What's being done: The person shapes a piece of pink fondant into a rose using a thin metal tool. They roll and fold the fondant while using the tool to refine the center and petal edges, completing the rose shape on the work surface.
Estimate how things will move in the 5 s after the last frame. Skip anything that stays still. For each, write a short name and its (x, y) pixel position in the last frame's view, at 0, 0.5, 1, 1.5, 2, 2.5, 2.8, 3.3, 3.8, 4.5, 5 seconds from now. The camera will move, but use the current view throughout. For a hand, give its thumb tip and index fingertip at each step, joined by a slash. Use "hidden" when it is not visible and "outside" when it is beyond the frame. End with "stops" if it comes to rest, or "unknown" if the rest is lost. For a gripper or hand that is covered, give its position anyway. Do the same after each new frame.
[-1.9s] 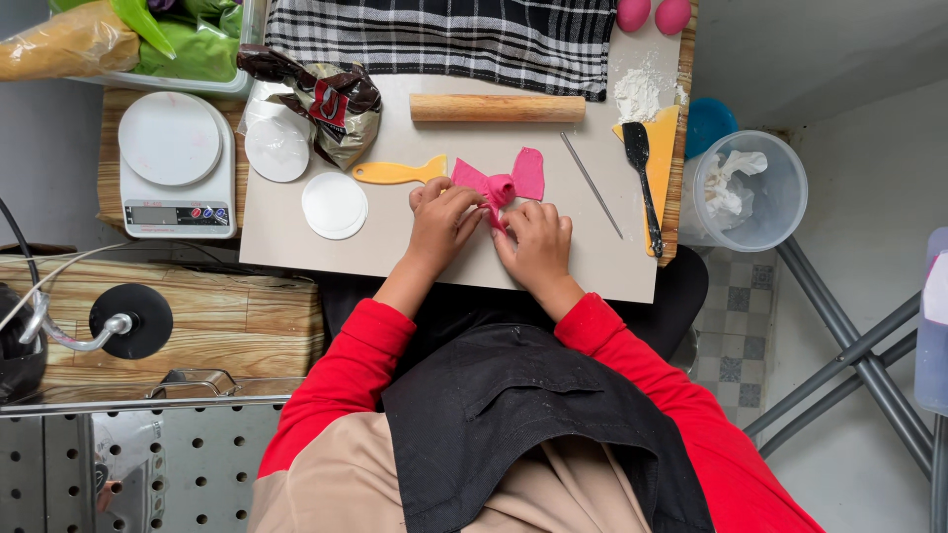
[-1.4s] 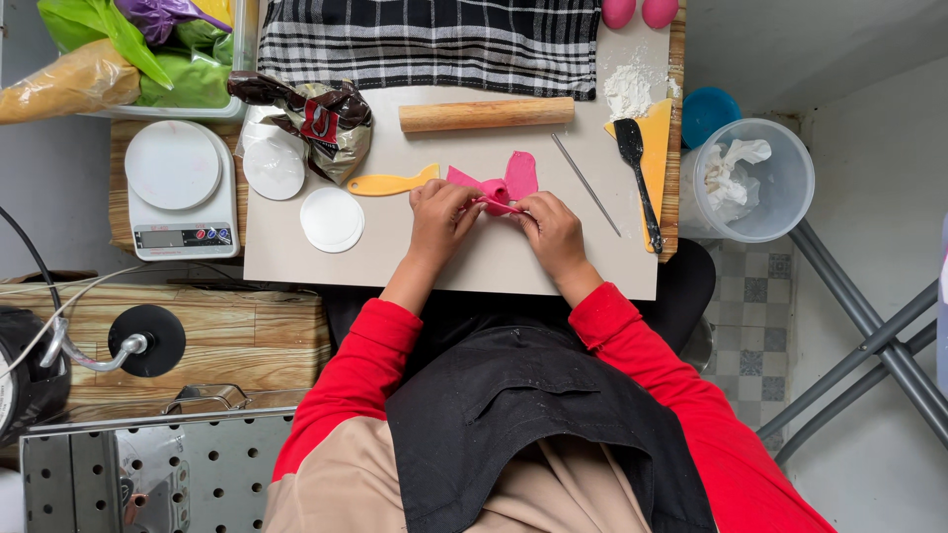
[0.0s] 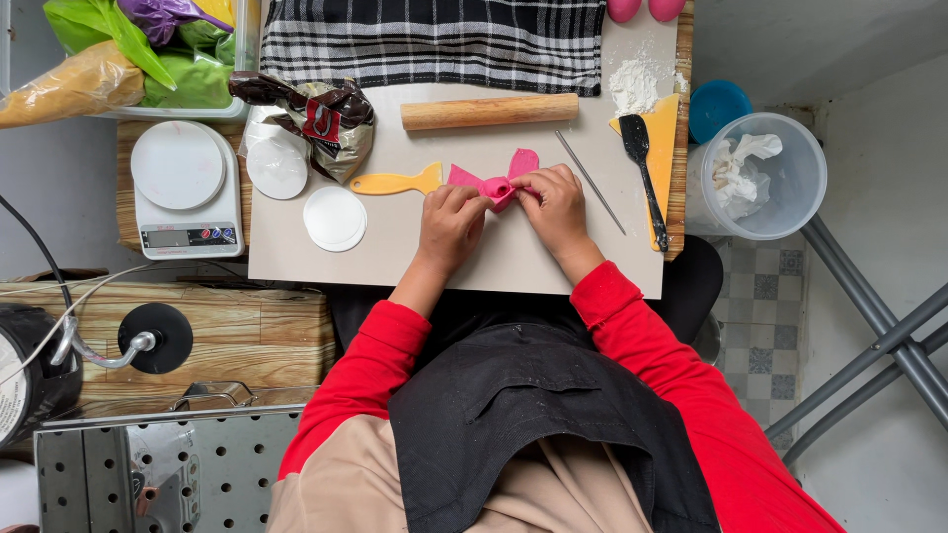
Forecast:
thin metal tool: (591, 182) (591, 182) (591, 182) (591, 182) (591, 182) (591, 182) (592, 182) (591, 180) (598, 176) (561, 223) (542, 227)
left hand: (480, 205)/(488, 206) (481, 212)/(494, 211) (486, 213)/(498, 213) (485, 216)/(494, 216) (490, 220)/(493, 212) (482, 200)/(484, 184) (471, 190)/(481, 169) (487, 204)/(479, 179) (488, 219)/(471, 190) (484, 207)/(476, 203) (483, 206)/(478, 204)
right hand: (514, 190)/(513, 187) (519, 190)/(508, 182) (526, 191)/(514, 179) (519, 201)/(512, 202) (535, 193)/(522, 187) (542, 192)/(532, 178) (596, 208)/(616, 200) (601, 216)/(606, 214) (599, 206)/(590, 189) (587, 237)/(569, 233) (552, 244)/(542, 238)

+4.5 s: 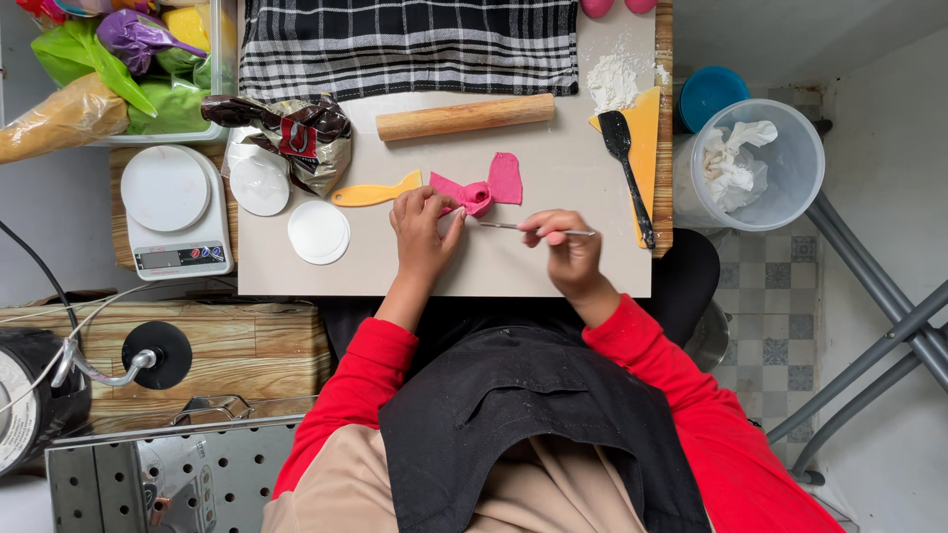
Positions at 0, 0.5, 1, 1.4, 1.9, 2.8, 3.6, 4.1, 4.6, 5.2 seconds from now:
pink fondant rose: (476, 194) (477, 193) (476, 195) (475, 197) (467, 199) (457, 201) (461, 201) (464, 194) (479, 193) (480, 192)
thin metal tool: (530, 228) (510, 232) (524, 211) (501, 184) (460, 174) (438, 162) (442, 156) (538, 144) (561, 170) (564, 172)
left hand: (462, 213)/(454, 209) (460, 212)/(456, 211) (461, 214)/(461, 204) (460, 218)/(461, 205) (447, 218)/(447, 211) (429, 216)/(430, 199) (431, 217)/(434, 203) (437, 218)/(440, 204) (450, 213)/(448, 195) (449, 210)/(447, 192)
right hand: (554, 242)/(539, 238) (519, 250)/(512, 243) (527, 219)/(525, 214) (498, 184)/(502, 181) (455, 175)/(459, 166) (435, 154)/(439, 149) (440, 148)/(447, 144) (554, 133)/(559, 131) (574, 163)/(576, 163) (577, 167)/(576, 167)

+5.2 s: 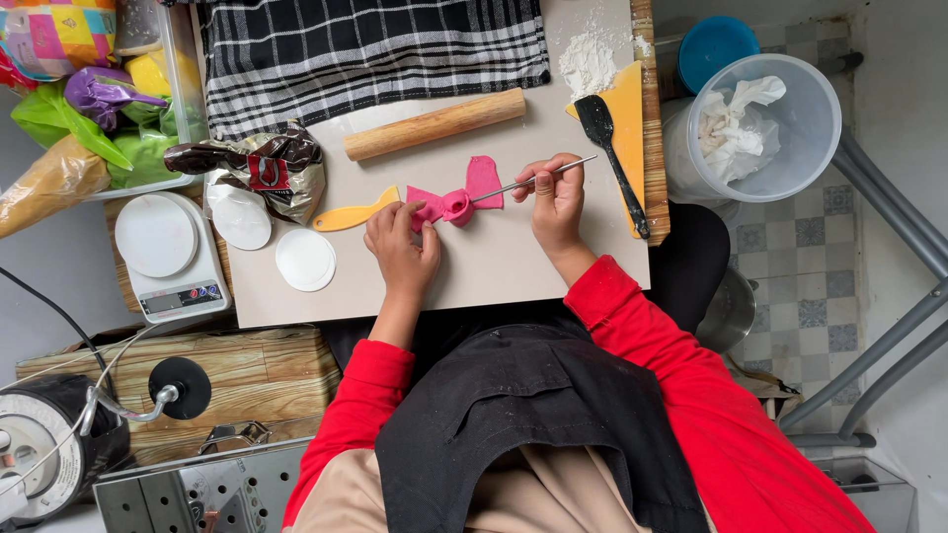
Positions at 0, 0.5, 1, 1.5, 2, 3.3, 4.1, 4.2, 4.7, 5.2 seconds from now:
thin metal tool: (533, 179) (534, 176) (534, 174) (533, 173) (526, 171) (535, 189) (550, 201) (540, 205) (527, 218) (530, 189)
left hand: (426, 226)/(422, 208) (427, 225)/(423, 208) (429, 225)/(426, 208) (433, 224)/(431, 208) (433, 222)/(439, 193) (429, 216)/(436, 196) (468, 228)/(435, 189) (468, 228)/(435, 190) (459, 236)/(428, 196) (462, 230)/(427, 193)
right hand: (547, 172)/(548, 170) (550, 170)/(551, 168) (549, 167)/(550, 165) (550, 166)/(552, 163) (544, 168)/(547, 164) (548, 188)/(548, 177) (510, 206)/(502, 218) (502, 211)/(499, 226) (529, 222)/(539, 210) (512, 197)/(515, 196)

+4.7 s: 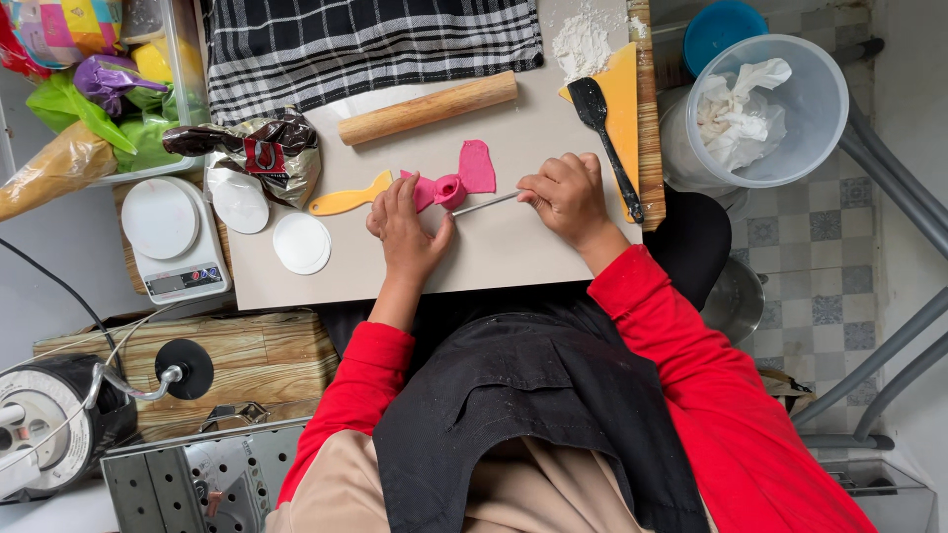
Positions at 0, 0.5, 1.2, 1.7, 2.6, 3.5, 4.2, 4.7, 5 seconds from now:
thin metal tool: (512, 195) (517, 168) (523, 160) (523, 163) (527, 164) (521, 177) (520, 201) (522, 209) (530, 209)
left hand: (449, 218)/(417, 177) (451, 211)/(416, 174) (452, 210)/(417, 173) (451, 208)/(416, 173) (452, 208)/(417, 173) (520, 245)/(498, 189) (524, 255)/(498, 199) (520, 258)/(500, 209) (525, 257)/(510, 207)
right hand: (513, 199)/(525, 189) (498, 176)/(502, 175) (502, 168)/(507, 167) (501, 169)/(507, 168) (509, 166)/(513, 165) (523, 176)/(511, 177) (523, 202)/(510, 201) (518, 213)/(524, 208) (522, 217)/(533, 212)

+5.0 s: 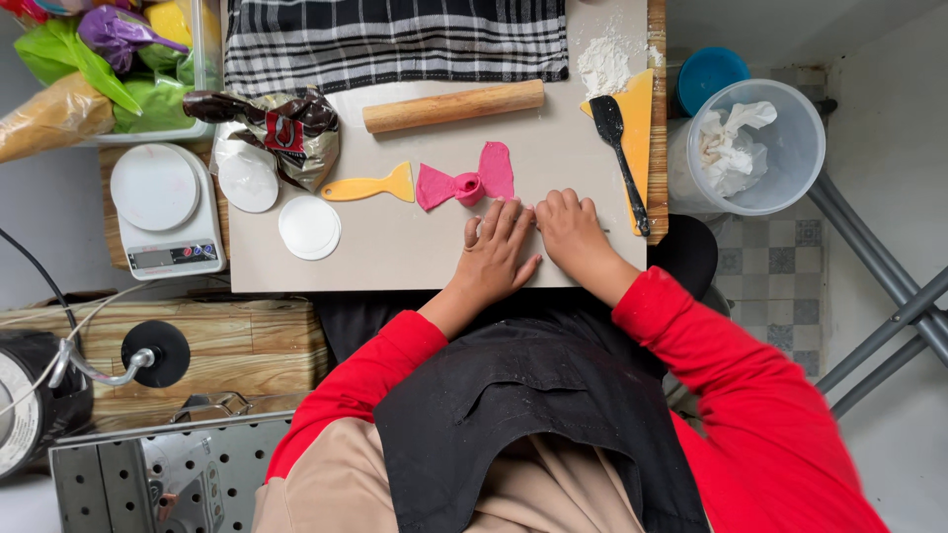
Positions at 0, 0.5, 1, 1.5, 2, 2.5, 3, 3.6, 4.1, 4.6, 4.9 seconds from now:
thin metal tool: (545, 215) (533, 190) (520, 182) (527, 182) (522, 162) (520, 169) (531, 166) (510, 168) (513, 171) (513, 160) (512, 153)
wooden rolling pin: (453, 107) (453, 107) (453, 107) (453, 107) (453, 107) (448, 88) (453, 101) (443, 80) stops
left hand: (539, 260)/(529, 210) (533, 252)/(523, 202) (427, 180)/(446, 144) (452, 190)/(468, 167) (452, 188)/(468, 162) (448, 138)/(441, 97) (438, 114)/(433, 89) (440, 122)/(458, 105) (432, 194)/(459, 170) (433, 191)/(461, 153) (436, 188)/(462, 149)
right hand: (537, 221)/(548, 218) (527, 187)/(538, 185) (513, 180)/(522, 182) (515, 215)/(525, 175) (504, 191)/(526, 146) (527, 166)/(541, 168) (542, 168)/(556, 163) (521, 168)/(532, 169) (521, 199)/(519, 167) (513, 191)/(519, 151) (517, 181)/(519, 140)

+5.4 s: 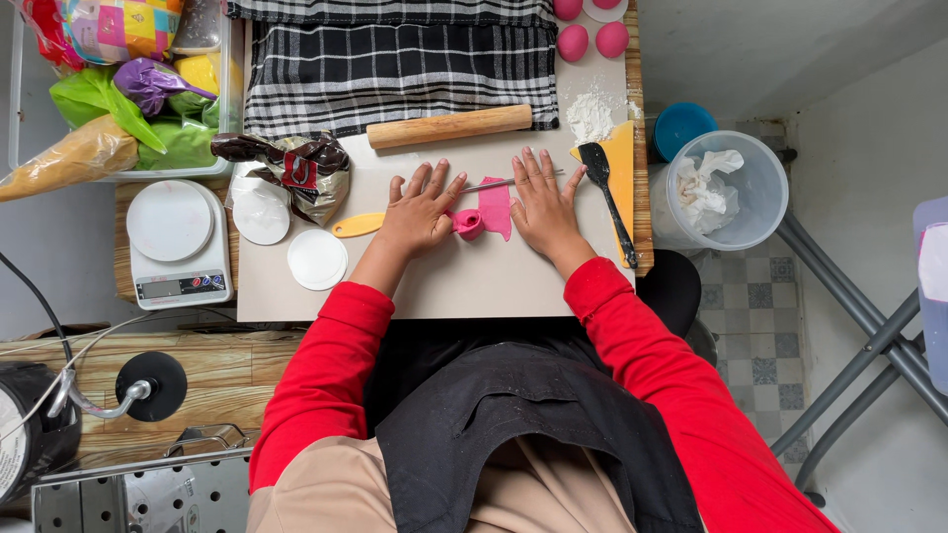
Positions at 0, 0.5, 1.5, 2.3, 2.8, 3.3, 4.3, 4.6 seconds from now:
thin metal tool: (510, 181) (500, 175) (506, 166) stops
left hand: (441, 219)/(463, 179) (443, 210)/(460, 172) (467, 201)/(460, 167) (443, 167)/(446, 164) (451, 164)/(454, 157) (484, 193)/(493, 184) (462, 192)/(466, 191) (458, 204)/(462, 201)
right hand: (514, 202)/(513, 161) (510, 190)/(512, 144) (509, 187)/(498, 154) (500, 166)/(509, 170) (497, 181)/(504, 179) (493, 181)/(501, 179) (486, 219)/(486, 206) (486, 224)/(488, 204)

